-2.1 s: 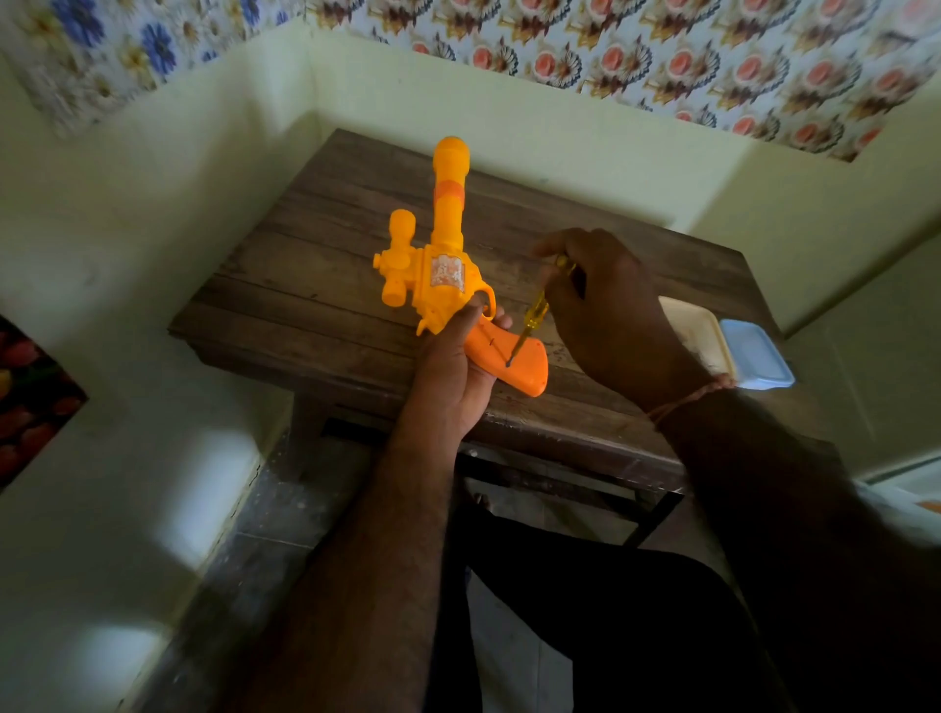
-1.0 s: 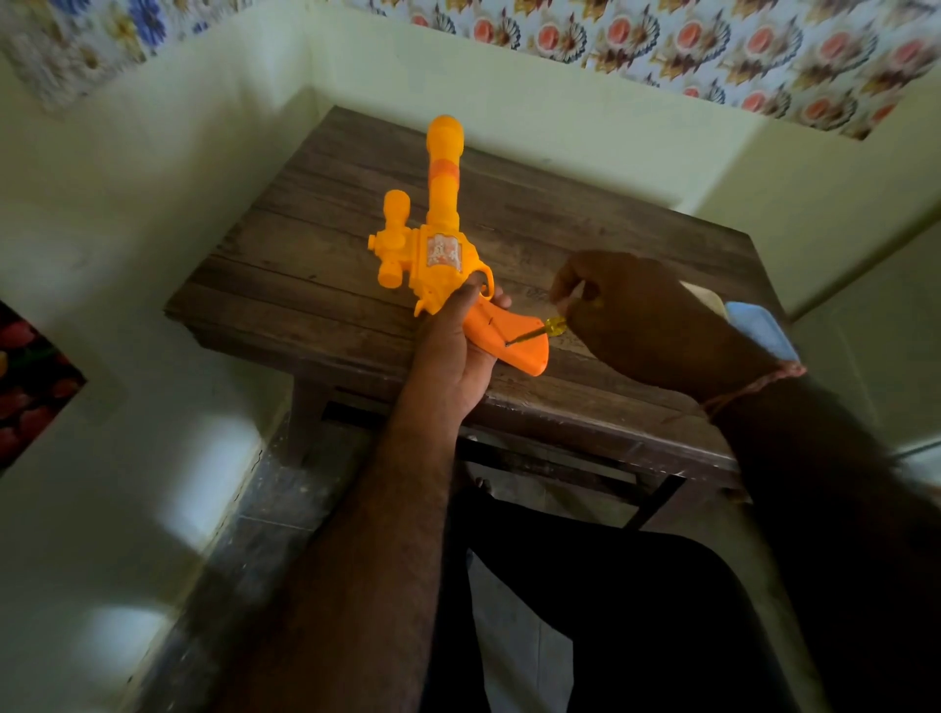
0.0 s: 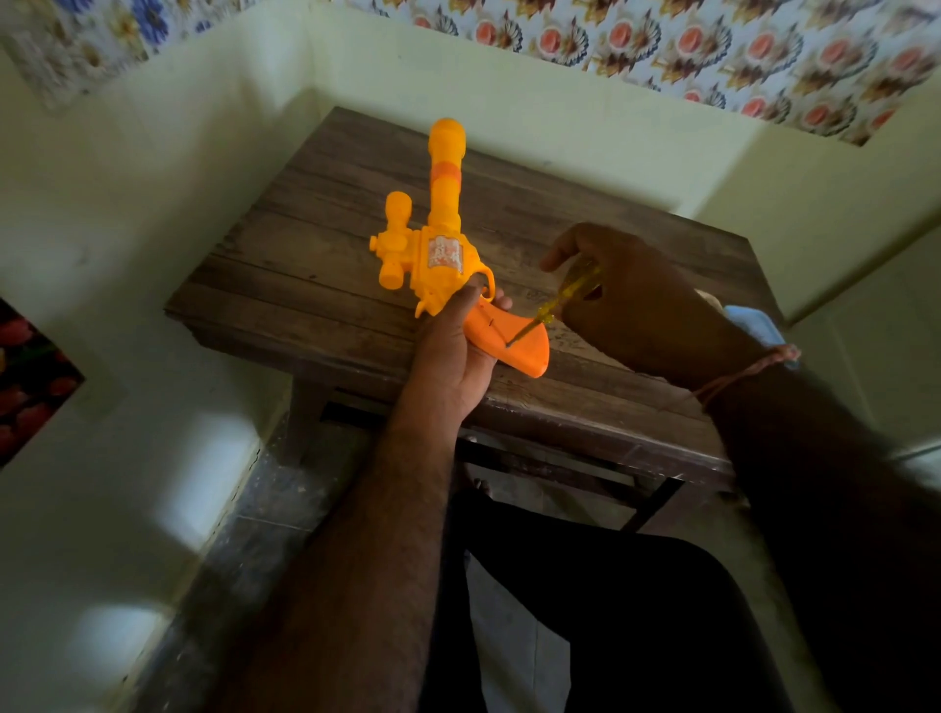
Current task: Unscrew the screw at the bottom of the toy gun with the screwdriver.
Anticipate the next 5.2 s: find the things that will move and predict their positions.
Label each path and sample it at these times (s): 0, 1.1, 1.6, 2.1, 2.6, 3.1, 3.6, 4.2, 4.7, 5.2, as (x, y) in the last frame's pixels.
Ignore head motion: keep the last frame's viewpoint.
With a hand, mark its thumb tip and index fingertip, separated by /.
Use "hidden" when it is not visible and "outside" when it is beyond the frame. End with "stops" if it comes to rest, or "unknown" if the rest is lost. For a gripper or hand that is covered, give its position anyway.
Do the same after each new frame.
right hand: (559, 304)/(543, 268) (543, 269)/(538, 268) (545, 285)/(538, 250) (554, 285)/(538, 256) (547, 286)/(532, 253) (541, 283)/(534, 255) (543, 288)/(535, 254) (547, 288)/(534, 252) (549, 261)/(538, 258) (551, 300)/(525, 281)

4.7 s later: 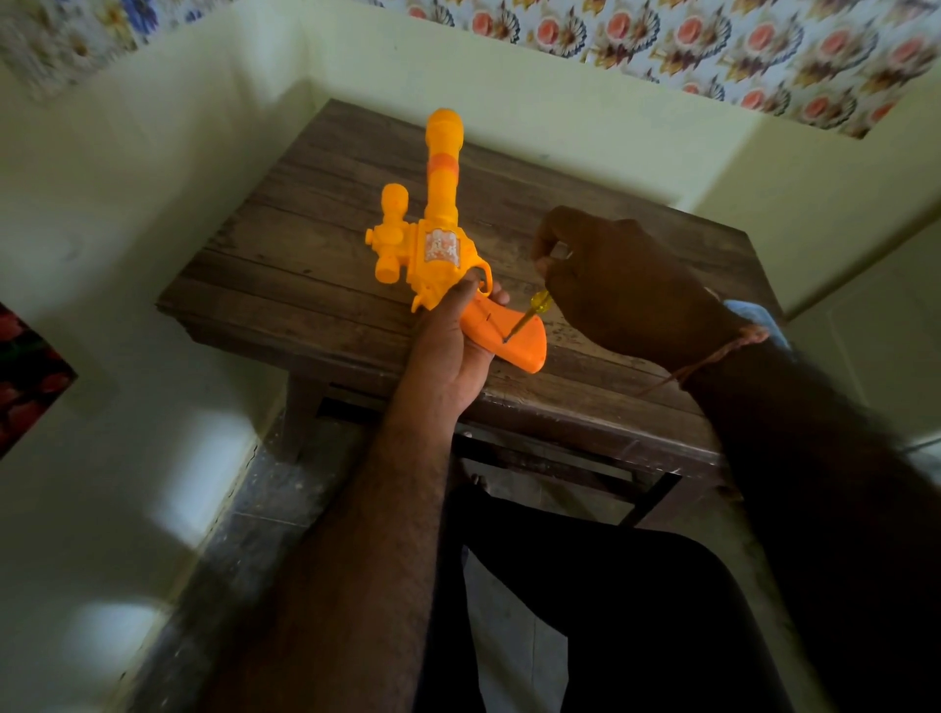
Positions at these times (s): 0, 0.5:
right hand: (546, 254)/(534, 251) (548, 294)/(522, 275)

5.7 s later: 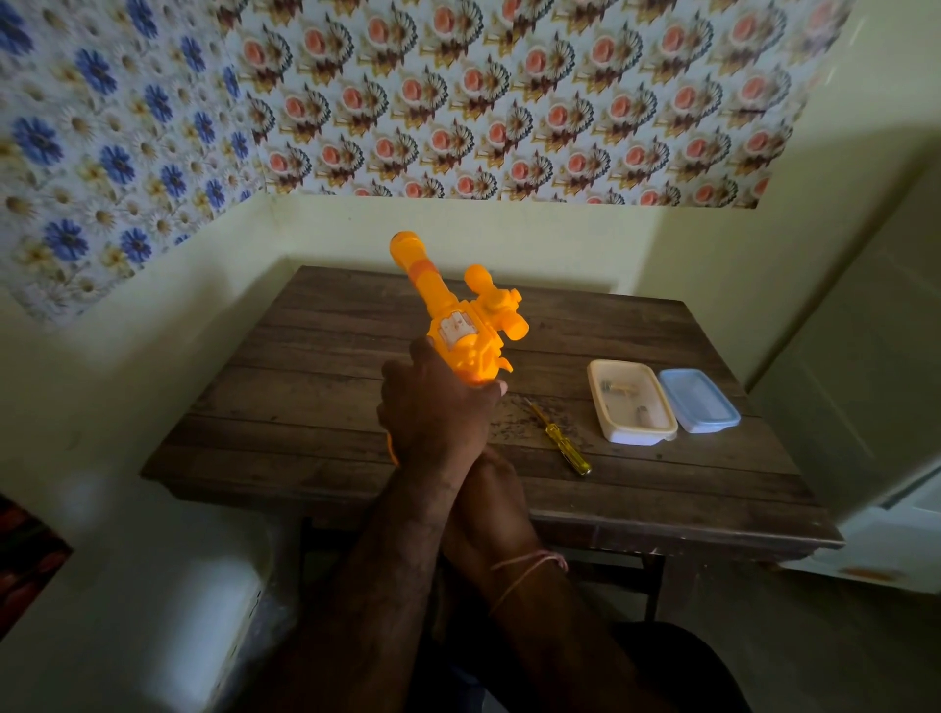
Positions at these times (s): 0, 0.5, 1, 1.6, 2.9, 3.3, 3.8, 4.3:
orange and yellow toy gun: (462, 332) (482, 337) (451, 324) (450, 322) (373, 381) stops
yellow screwdriver: (559, 438) (559, 438) (559, 438) (559, 438) (548, 426) (477, 400) (450, 417) (447, 425)
left hand: (509, 379)/(431, 345) (518, 388)/(447, 341) (499, 356)/(442, 347) (505, 356)/(427, 330) (367, 402)/(390, 391) stops

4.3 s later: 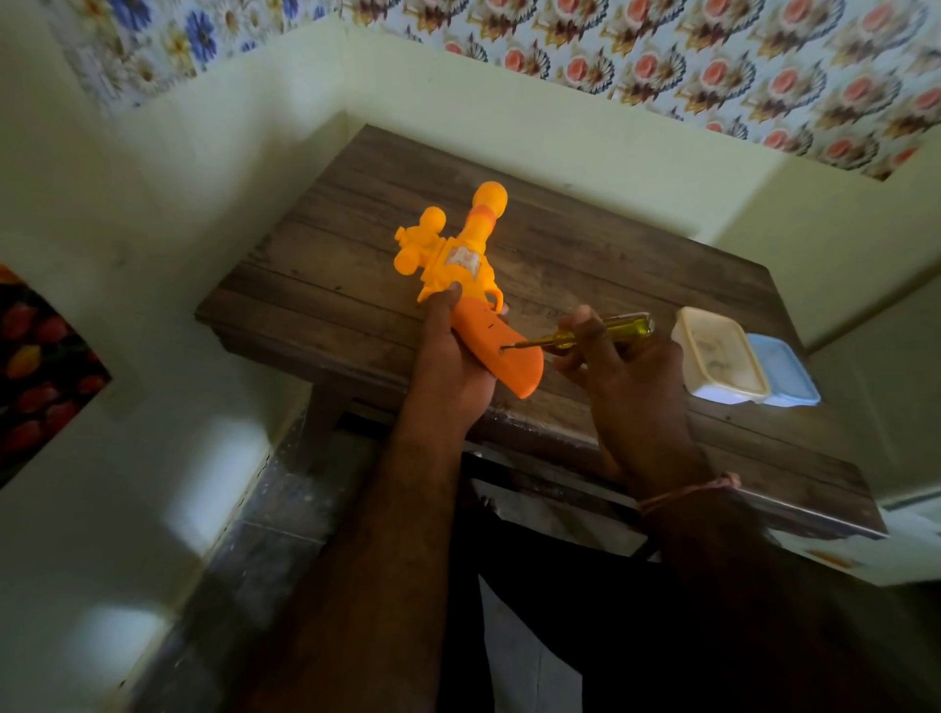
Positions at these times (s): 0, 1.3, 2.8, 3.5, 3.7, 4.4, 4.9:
yellow screwdriver: (576, 337) (544, 311) (538, 311) (539, 313) (541, 303) (544, 307) (585, 270)
right hand: (582, 305)/(561, 331) (541, 264)/(537, 268) (525, 292)/(523, 271) (534, 277)/(527, 265) (545, 291)/(528, 263) (540, 256)/(535, 260) (607, 254)/(595, 248)

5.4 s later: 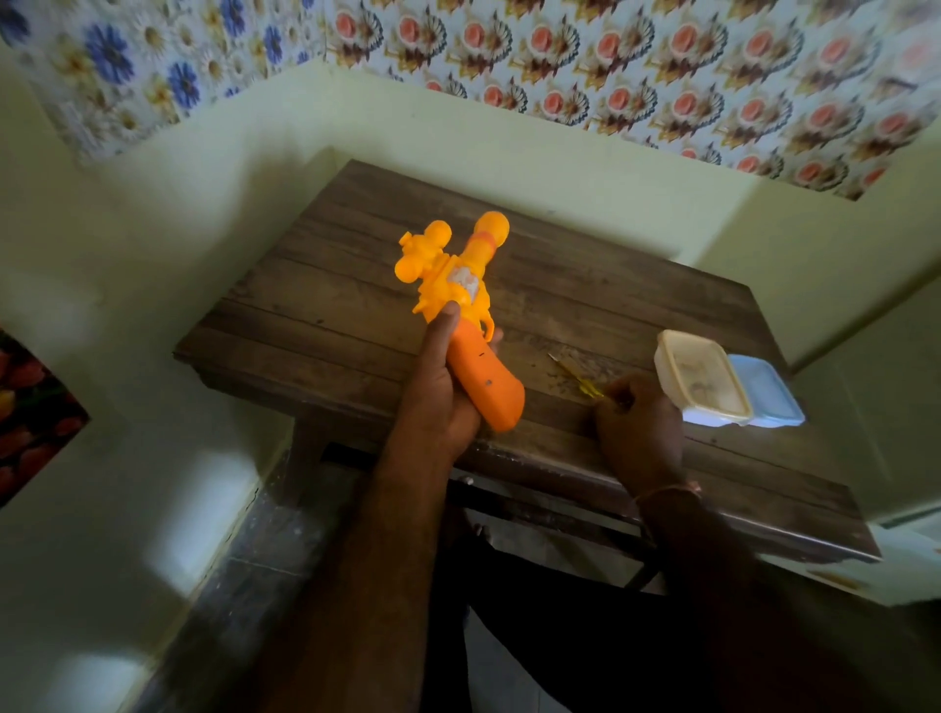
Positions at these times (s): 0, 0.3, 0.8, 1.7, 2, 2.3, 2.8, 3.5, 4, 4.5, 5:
orange and yellow toy gun: (459, 291) (473, 277) (510, 280) (503, 286) (507, 286) (506, 284) (499, 280) (507, 282) (508, 281) (508, 282) (520, 276)
left hand: (462, 303)/(466, 299) (488, 293)/(493, 288) (555, 347)/(487, 282) (542, 354)/(476, 283) (544, 354)/(480, 282) (542, 353)/(479, 281) (541, 347)/(475, 277) (546, 348)/(483, 278) (545, 348)/(483, 281) (545, 350)/(483, 279) (559, 354)/(495, 312)
right hand: (600, 402)/(599, 393) (568, 352)/(538, 365) (486, 406)/(460, 394) (479, 409)/(467, 403) (482, 413)/(468, 408) (493, 397)/(463, 390) (503, 389)/(458, 375) (482, 416)/(458, 402) (480, 410)/(456, 400) (481, 407)/(456, 397) (491, 381)/(471, 371)

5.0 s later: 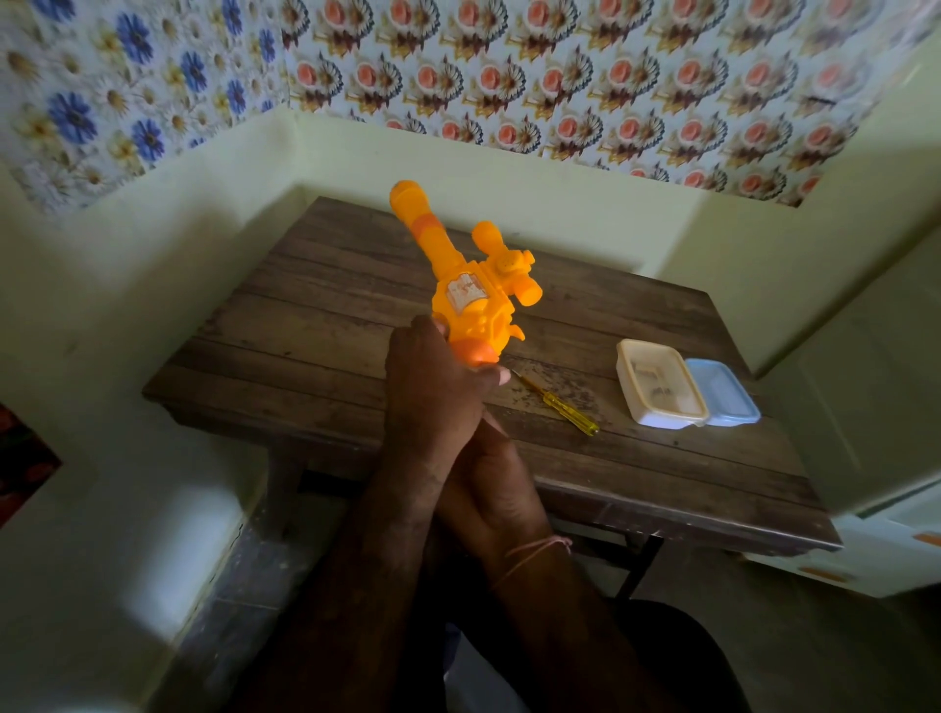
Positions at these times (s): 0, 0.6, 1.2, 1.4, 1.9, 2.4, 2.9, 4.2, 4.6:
orange and yellow toy gun: (470, 298) (484, 304) (481, 290) (485, 288) (486, 292) (481, 289) (481, 290) (492, 293) (493, 290)
left hand: (512, 369)/(450, 333) (504, 350)/(464, 340) (478, 336)/(460, 327) (484, 337)/(466, 329) (495, 345)/(458, 318) (487, 343)/(460, 324) (489, 345)/(457, 324) (510, 358)/(460, 327) (511, 359)/(462, 327)
right hand: (448, 399)/(433, 391) (461, 409)/(444, 378) (462, 395)/(442, 368) (459, 396)/(441, 371) (459, 400)/(436, 380) (457, 406)/(439, 383) (454, 403)/(434, 383) stops

